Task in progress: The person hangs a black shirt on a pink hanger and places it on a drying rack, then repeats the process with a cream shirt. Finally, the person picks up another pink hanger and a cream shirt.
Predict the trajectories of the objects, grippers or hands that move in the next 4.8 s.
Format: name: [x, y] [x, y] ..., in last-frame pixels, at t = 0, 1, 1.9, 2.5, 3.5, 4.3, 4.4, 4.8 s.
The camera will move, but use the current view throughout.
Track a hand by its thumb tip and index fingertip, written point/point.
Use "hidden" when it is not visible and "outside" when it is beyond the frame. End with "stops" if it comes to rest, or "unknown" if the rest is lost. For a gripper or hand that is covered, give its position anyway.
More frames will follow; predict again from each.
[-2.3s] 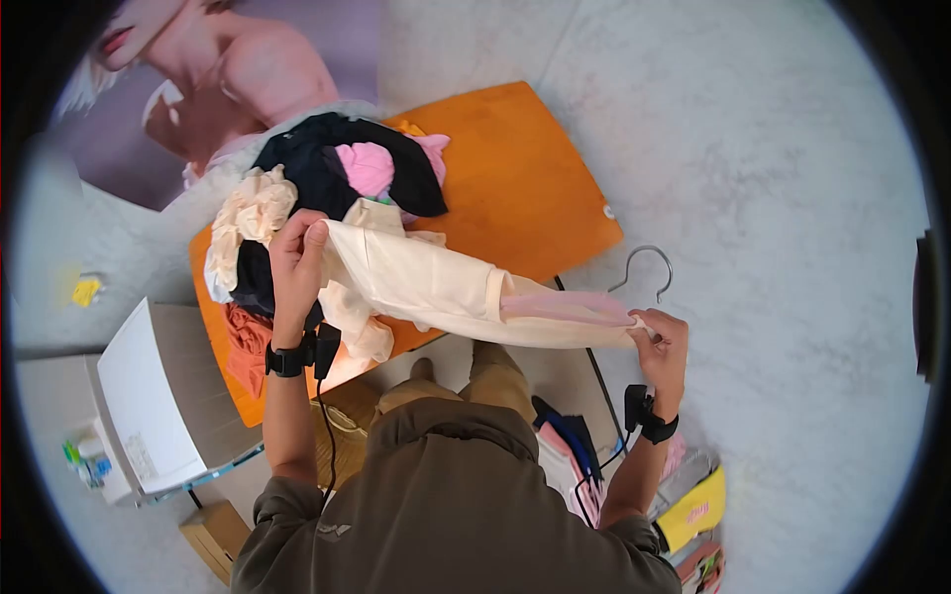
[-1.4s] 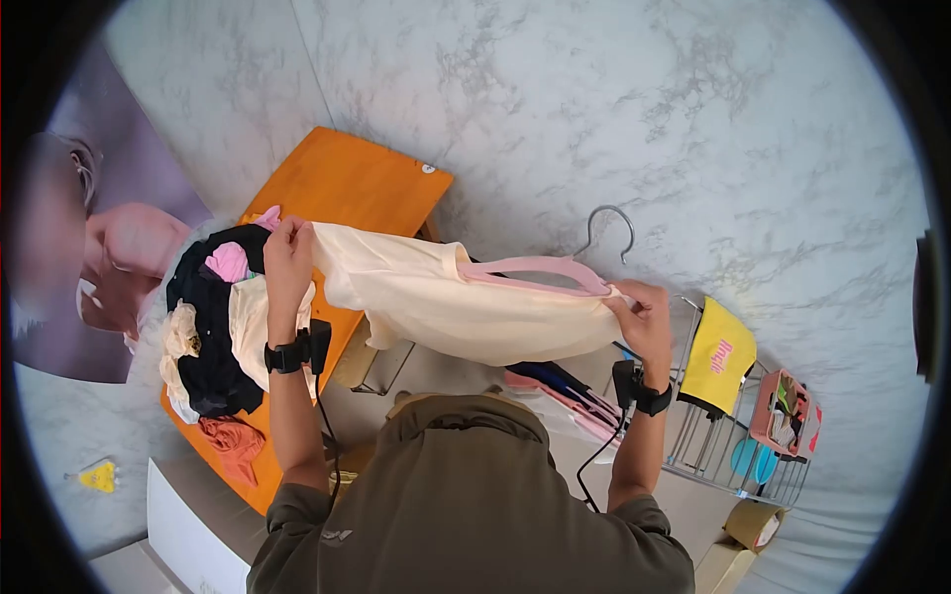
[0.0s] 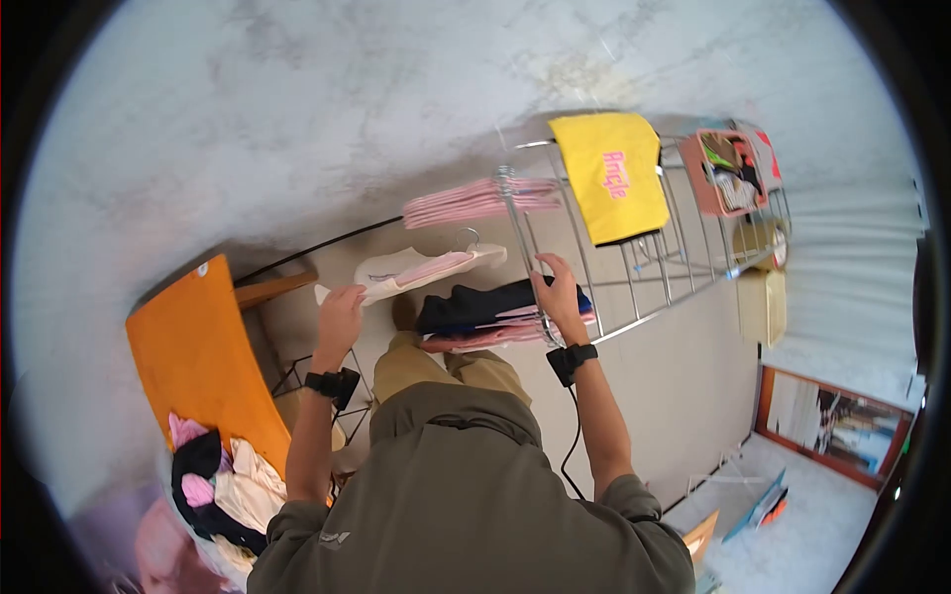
plain cream shirt: [404, 270] [472, 301] [456, 312] [456, 312] [456, 312] hidden hidden hidden
pink hanger: [438, 264] [521, 302] [530, 311] [530, 311] hidden hidden hidden hidden
pink hanger: hidden hidden [489, 204] [483, 228] [336, 363] [253, 540] [252, 564] outside
left hand: [359, 298]/[362, 289] [451, 316]/[466, 311] [434, 237]/[441, 215] [441, 249]/[443, 248] [339, 439]/[343, 437] [274, 554]/[275, 549] [282, 575]/[279, 570] outside
right hand: [535, 273]/[538, 256] [528, 303]/[546, 287] [537, 317]/[545, 300] [539, 331]/[547, 315] [396, 349]/[394, 316] [238, 509]/[241, 513] [245, 525]/[249, 525] [312, 520]/[310, 514]

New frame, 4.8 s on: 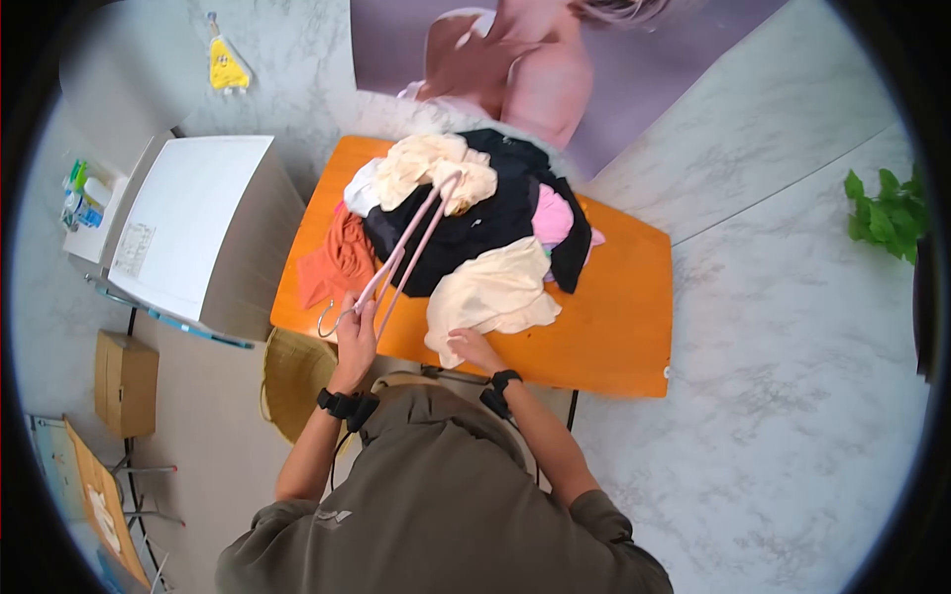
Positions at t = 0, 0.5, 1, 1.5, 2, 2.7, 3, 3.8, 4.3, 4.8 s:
pink hanger: [398, 264] [430, 252] [532, 238] [559, 225] [584, 180] [503, 121] [504, 125] [451, 156] [427, 180] [536, 197]
cream shirt with leopard patch: [490, 294] [531, 292] [596, 299] [557, 291] [515, 265] [511, 288] [497, 283] [477, 293] [494, 314] [511, 332]
left hand: [370, 302]/[372, 306] [397, 285]/[392, 291] [518, 293]/[497, 291] [544, 309]/[541, 267] [536, 235]/[539, 213] [474, 161]/[467, 144] [474, 166]/[465, 156] [441, 203]/[422, 181] [417, 210]/[407, 213] [421, 170]/[447, 211]
right hand: [448, 343]/[447, 337] [575, 295]/[590, 291] [676, 282]/[692, 278] [611, 265]/[626, 256] [550, 287]/[572, 254] [611, 320]/[608, 311] [567, 324]/[580, 323] [596, 337]/[585, 326] [595, 338]/[592, 299] [600, 337]/[576, 304]

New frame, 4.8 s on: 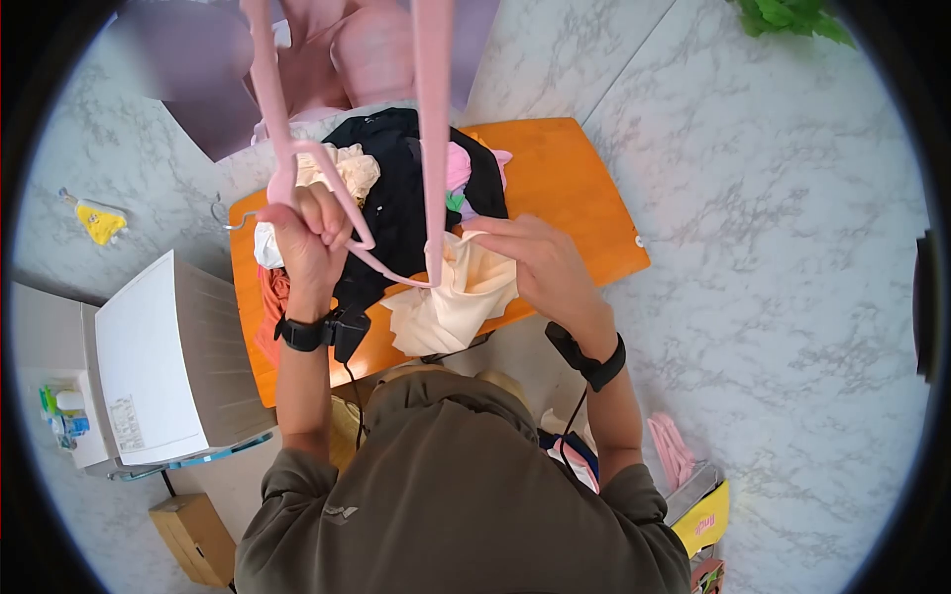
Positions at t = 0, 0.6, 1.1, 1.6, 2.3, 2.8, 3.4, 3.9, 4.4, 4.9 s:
pink hanger: [354, 171] [489, 160] [471, 224] [455, 252] [453, 268] [450, 270] [443, 288] [433, 294] [458, 300] [511, 286]
cream shirt with leopard patch: [453, 294] [471, 295] [477, 290] [465, 303] [454, 311] [463, 302] [471, 309] [476, 309] [471, 313] [489, 312]
left hand: [252, 218]/[308, 231] [359, 196]/[404, 231] [415, 219]/[405, 258] [429, 263]/[396, 286] [448, 273]/[424, 278] [450, 277]/[431, 275] [445, 293]/[427, 298] [435, 301]/[419, 303] [457, 308]/[438, 308] [425, 282]/[427, 277]
right hand: [528, 255]/[482, 237] [547, 244]/[501, 214] [595, 230]/[576, 192] [565, 244]/[548, 226] [520, 274]/[508, 244] [497, 292]/[493, 253] [550, 285]/[562, 268] [570, 280]/[567, 279] [516, 309]/[515, 295] [581, 294]/[580, 289]

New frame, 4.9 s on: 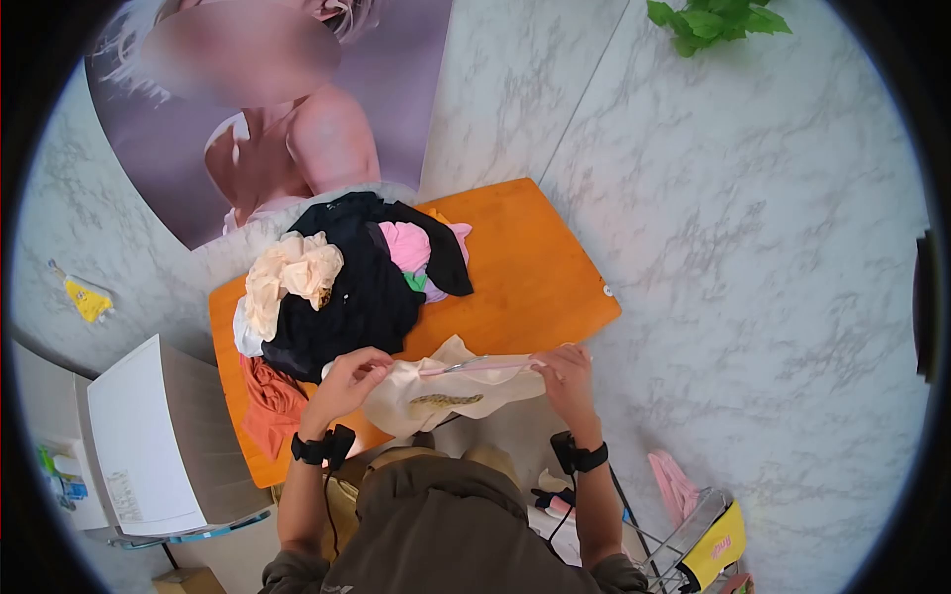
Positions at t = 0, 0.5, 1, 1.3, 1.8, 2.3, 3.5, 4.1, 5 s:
pink hanger: [468, 367] [494, 367] [503, 357] [512, 351] [509, 347] [508, 352] [548, 392] [624, 447] [668, 491]
cream shirt with leopard patch: [450, 394] [459, 391] [471, 388] [475, 385] [470, 379] [462, 384] [490, 395] [576, 435] [649, 485]
left hand: [387, 371]/[389, 366] [390, 377]/[395, 381] [397, 372]/[388, 376] [399, 373]/[386, 375] [385, 363]/[373, 361] [386, 394]/[378, 384] [428, 382]/[425, 376] [565, 418]/[569, 409] [679, 480]/[683, 478]
right hand: [538, 364]/[536, 360] [568, 365]/[563, 357] [574, 357]/[571, 351] [581, 354]/[579, 346] [579, 359]/[576, 350] [582, 360]/[579, 352] [605, 400]/[605, 395] [671, 467]/[673, 463] [687, 525]/[689, 522]

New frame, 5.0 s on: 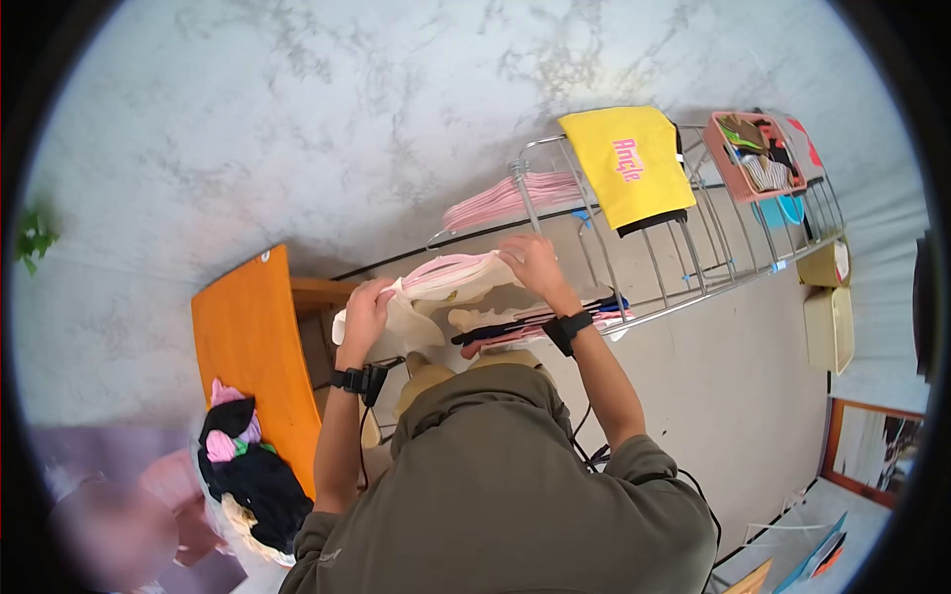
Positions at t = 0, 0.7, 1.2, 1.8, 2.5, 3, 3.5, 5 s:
pink hanger: [446, 269] [522, 290] [530, 303] [534, 315] [533, 316] hidden hidden hidden
cream shirt with leopard patch: [423, 297] [501, 298] [509, 311] [515, 314] [491, 313] [491, 313] [491, 313] hidden
pink hanger: hidden hidden hidden hidden [504, 211] [501, 208] [460, 214] [384, 379]
left hand: [391, 292]/[392, 282] [488, 300]/[494, 291] [500, 306]/[507, 300] [494, 321]/[512, 311] [397, 397]/[402, 395] [387, 412]/[389, 408] [397, 384]/[398, 379] [317, 425]/[336, 430]
right hand: [504, 257]/[504, 249] [554, 278]/[556, 258] [566, 296]/[565, 291] [566, 308]/[565, 302] [487, 209]/[489, 208] [501, 192]/[501, 198] [481, 193]/[479, 198] [413, 338]/[409, 336]

